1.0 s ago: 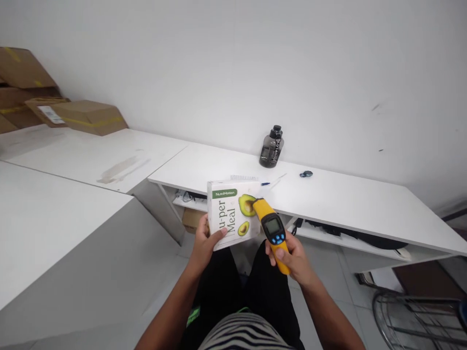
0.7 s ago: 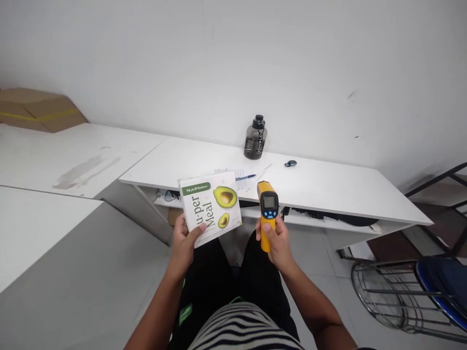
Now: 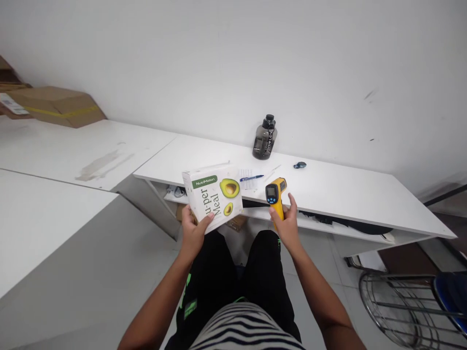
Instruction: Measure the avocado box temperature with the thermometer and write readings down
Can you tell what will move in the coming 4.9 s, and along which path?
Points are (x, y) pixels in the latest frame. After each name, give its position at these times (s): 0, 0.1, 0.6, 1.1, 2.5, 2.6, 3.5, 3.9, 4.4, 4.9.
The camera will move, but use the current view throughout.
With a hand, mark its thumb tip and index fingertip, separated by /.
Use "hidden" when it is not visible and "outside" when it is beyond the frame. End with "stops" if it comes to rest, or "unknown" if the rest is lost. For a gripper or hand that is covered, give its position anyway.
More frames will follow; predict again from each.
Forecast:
white avocado meal box: (214, 196) (206, 187) (216, 165) stops
yellow infrared thermometer: (275, 196) (277, 189) (281, 179) stops
left hand: (212, 212)/(197, 204) (210, 203)/(192, 196) (220, 178)/(204, 172) stops
right hand: (271, 207)/(285, 195) (272, 200)/(288, 189) (277, 186)/(284, 181) (265, 181)/(259, 175) (255, 179)/(255, 186) (255, 179)/(255, 186) (256, 179)/(255, 186) (256, 179)/(256, 186) (256, 176)/(256, 180) (257, 182)/(254, 176)

